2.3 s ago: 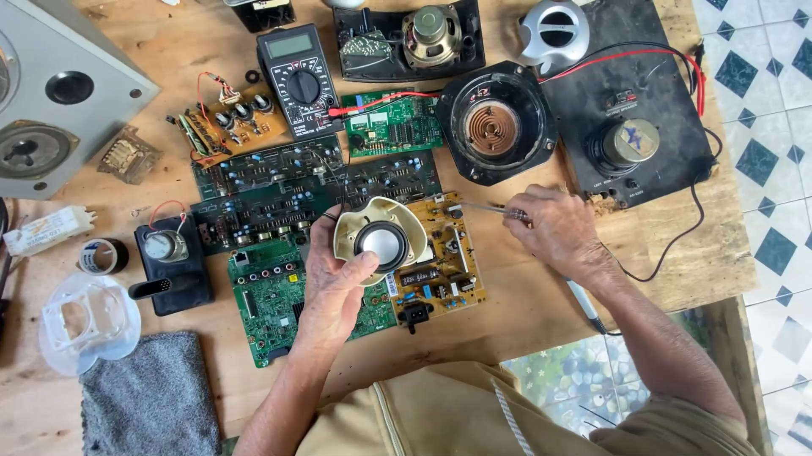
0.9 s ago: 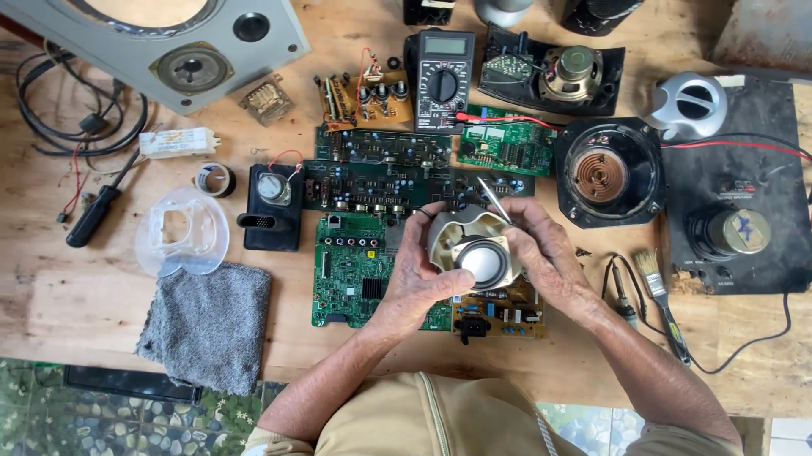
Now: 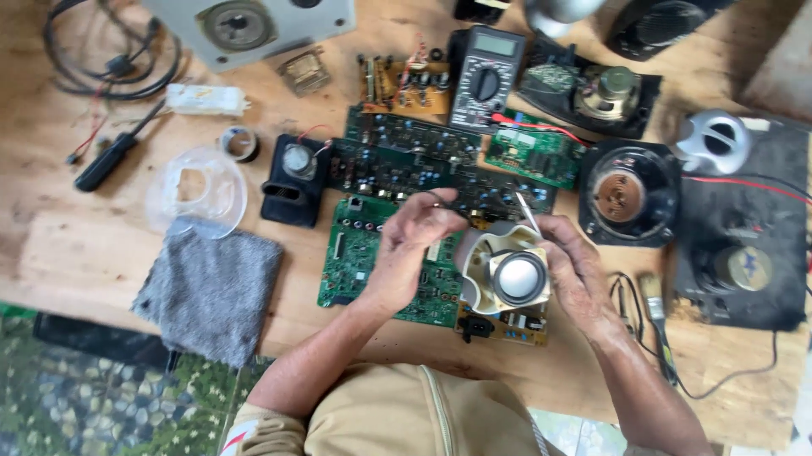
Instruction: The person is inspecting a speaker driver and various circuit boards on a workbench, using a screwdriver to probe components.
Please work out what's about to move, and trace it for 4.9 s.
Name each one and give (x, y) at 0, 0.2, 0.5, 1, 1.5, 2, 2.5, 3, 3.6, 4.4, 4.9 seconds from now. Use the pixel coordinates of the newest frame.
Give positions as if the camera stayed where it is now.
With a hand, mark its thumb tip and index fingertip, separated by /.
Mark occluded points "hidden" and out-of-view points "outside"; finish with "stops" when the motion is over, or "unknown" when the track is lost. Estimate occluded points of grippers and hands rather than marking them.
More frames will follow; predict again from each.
small speaker driver in cream and grey housing: (507, 271) (504, 265) (494, 252) (484, 253) (501, 244) (502, 245) (497, 247) (511, 232) (558, 189) (528, 185) (520, 190)
clear plastic speaker cover: (197, 193) (197, 193) (197, 193) (197, 193) (197, 193) (197, 193) (197, 194) (306, 225) (478, 247) (477, 233) (486, 197)
thin clear-handled screwdriver: (529, 217) (530, 209) (528, 202) (513, 203) (530, 197) (534, 200) (531, 203) (550, 191) (602, 150) (570, 146) (564, 155)
left hand: (446, 214)/(453, 190) (428, 211)/(437, 196) (435, 223)/(441, 202) (452, 247)/(461, 217) (312, 228)/(295, 202) (240, 201)/(178, 153) (211, 196)/(176, 163) (324, 238)/(276, 201) (492, 263)/(494, 223) (488, 247)/(482, 208) (480, 258)/(473, 230)
right hand: (546, 240)/(525, 221) (547, 234)/(525, 216) (539, 227)/(519, 210) (523, 229)/(503, 212) (544, 219)/(525, 209) (545, 222)/(528, 213) (536, 230)/(522, 220) (556, 221)/(541, 206) (611, 186)/(586, 176) (580, 180)/(552, 171) (572, 185)/(550, 176)

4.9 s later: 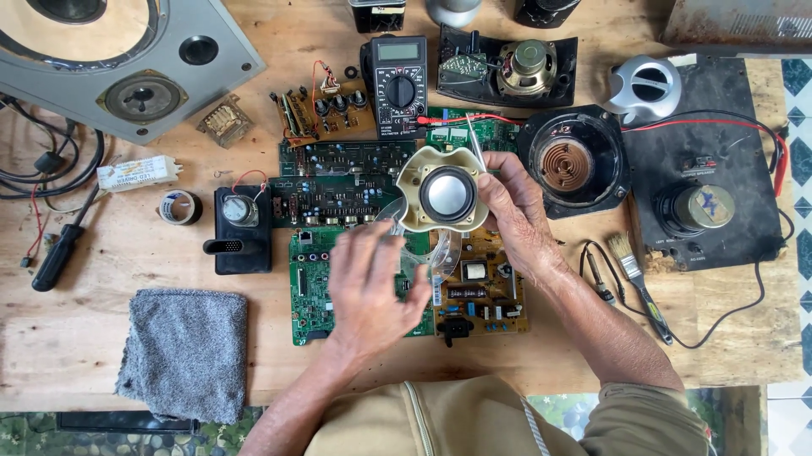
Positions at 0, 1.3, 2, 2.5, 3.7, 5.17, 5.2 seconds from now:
small speaker driver in cream and grey housing: (444, 190) (419, 252) (422, 250) (423, 252) (412, 239) (364, 223) (363, 223)
thin clear-handled screwdriver: (476, 146) (443, 190) (473, 228) (466, 220) (534, 165) hidden hidden
left hand: (423, 265)/(408, 240) (377, 242)/(400, 207) (383, 235)/(402, 208) (393, 243)/(402, 212) (369, 235)/(394, 210) (312, 224)/(340, 195) (312, 224)/(340, 196)
right hand: (488, 174)/(472, 168) (448, 220)/(438, 200) (438, 297)/(440, 218) (436, 284)/(438, 212) (544, 198)/(519, 185) (479, 247)/(488, 220) (468, 245)/(477, 214)

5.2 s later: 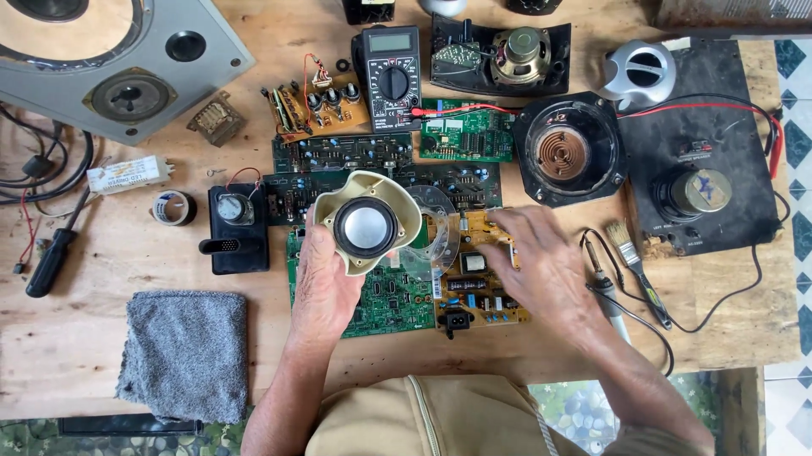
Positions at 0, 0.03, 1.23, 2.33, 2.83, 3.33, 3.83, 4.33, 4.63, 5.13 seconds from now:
small speaker driver in cream and grey housing: (367, 223) (366, 223) (333, 222) (366, 228) (370, 229) (370, 230) (371, 240) (402, 244) stops
clear plastic speaker cover: (426, 228) (426, 228) (452, 195) (466, 168) (470, 168) (468, 171) (421, 222) (384, 251) stops
left hand: (315, 225)/(342, 194) (314, 226)/(342, 196) (279, 227)/(313, 195) (311, 226)/(348, 204) (315, 229)/(348, 208) (319, 228)/(350, 208) (329, 234)/(374, 209) (354, 226)/(382, 210) (343, 226)/(377, 208) (326, 230)/(376, 206)
right hand: (482, 242)/(491, 215) (471, 241)/(480, 209) (459, 220)/(476, 164) (473, 198)/(480, 140) (478, 196)/(486, 142) (480, 201)/(487, 145) (436, 259)/(429, 179) (400, 273)/(379, 216) (411, 272)/(382, 216) (408, 276)/(377, 217)

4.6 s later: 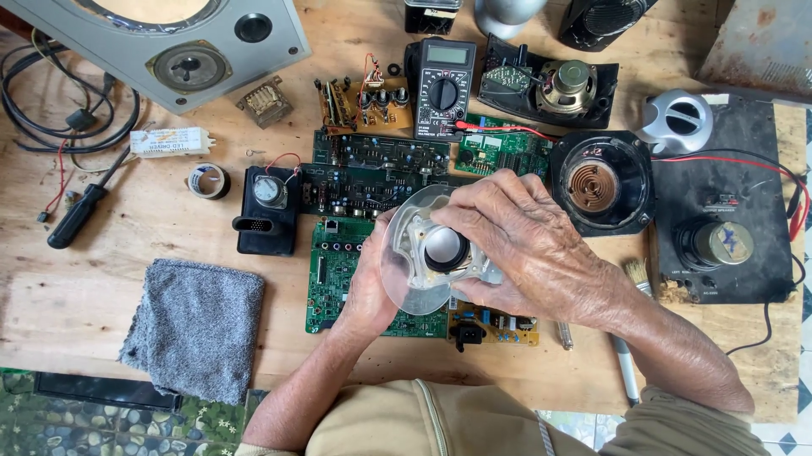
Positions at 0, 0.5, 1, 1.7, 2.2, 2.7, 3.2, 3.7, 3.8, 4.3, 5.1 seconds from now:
small speaker driver in cream and grey housing: (440, 246) (439, 247) (441, 250) (439, 251) (436, 257) (441, 257) (448, 259) (449, 260) (446, 259) (450, 262) (468, 276)
clear plastic speaker cover: (438, 250) (435, 248) (439, 253) (435, 251) (437, 255) (441, 257) (448, 259) (448, 264) (447, 264) (453, 268) (468, 273)
left hand: (386, 221)/(417, 210) (370, 222)/(415, 207) (393, 238)/(423, 208) (425, 268)/(414, 205) (426, 277)/(416, 205) (437, 285)/(417, 205) (450, 288)/(424, 218) (459, 308)/(433, 233) (462, 309)/(435, 231) (456, 308)/(432, 231) (463, 296)/(441, 236)
right hand: (453, 276)/(438, 216) (447, 279)/(431, 217) (454, 281)/(432, 218) (440, 283)/(433, 220) (467, 260)/(480, 177) (453, 277)/(451, 202) (458, 286)/(466, 200) (473, 295)/(478, 206) (472, 297)/(480, 206) (470, 294)/(481, 212) (480, 293)/(486, 213)

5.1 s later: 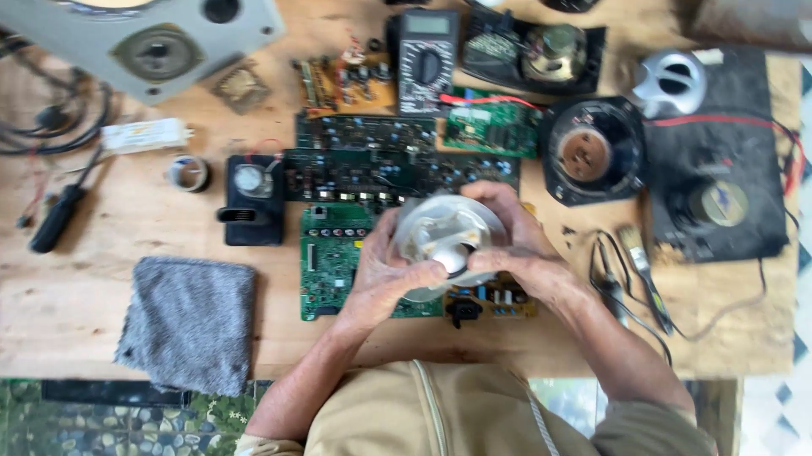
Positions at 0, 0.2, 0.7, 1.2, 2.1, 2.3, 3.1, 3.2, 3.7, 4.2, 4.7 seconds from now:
small speaker driver in cream and grey housing: (447, 250) (453, 243) (442, 237) (442, 232) (453, 245) (449, 251) (447, 240) (447, 240) (446, 240) (454, 238) (453, 234)
left hand: (442, 269)/(417, 211) (443, 263)/(423, 207) (442, 244)/(429, 193) (441, 241)/(429, 198) (450, 268)/(434, 223) (453, 277)/(435, 226) (457, 263)/(434, 224) (458, 262)/(434, 222) (466, 258)/(432, 221) (460, 254)/(433, 215) (471, 256)/(440, 212)
right hand: (459, 265)/(461, 183) (468, 267)/(462, 184) (594, 222)/(592, 221) (572, 233)/(571, 231) (564, 229)/(568, 231) (473, 256)/(470, 253) (453, 242)/(448, 249) (452, 235)/(449, 244) (446, 239)/(453, 226) (505, 233)/(514, 195) (545, 287)/(563, 281)

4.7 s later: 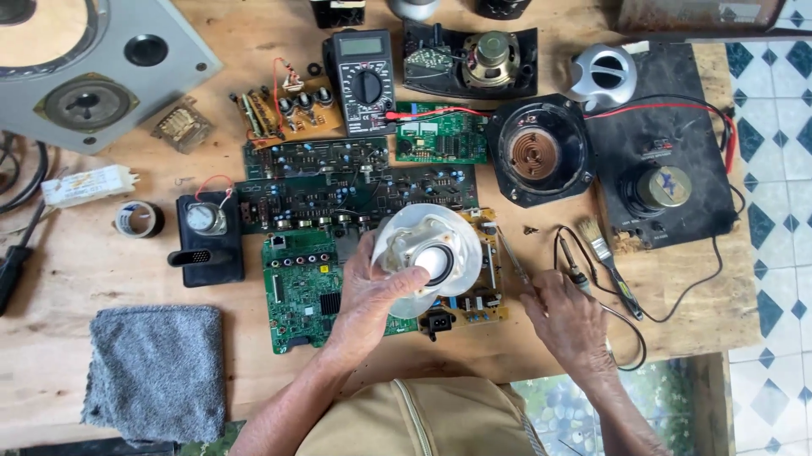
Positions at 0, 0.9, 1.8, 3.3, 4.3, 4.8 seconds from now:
small speaker driver in cream and grey housing: (425, 256) (421, 251) (429, 191) (432, 194) (427, 188) (428, 188)
clear plastic speaker cover: (426, 256) (424, 251) (430, 190) (433, 196) (428, 190) (428, 190)
thin clear-handled screwdriver: (518, 266) (535, 238) (556, 75) (540, 96) (477, 186) (473, 158)
left hand: (442, 277)/(412, 235) (420, 269)/(403, 218) (427, 211)/(409, 168) (431, 214)/(413, 164) (429, 207)/(407, 170) (427, 205)/(407, 168)
right hand: (526, 296)/(542, 289) (545, 255)/(543, 237) (550, 187)/(569, 158) (543, 180)/(569, 159) (485, 246)/(515, 232) (504, 263)/(512, 235)

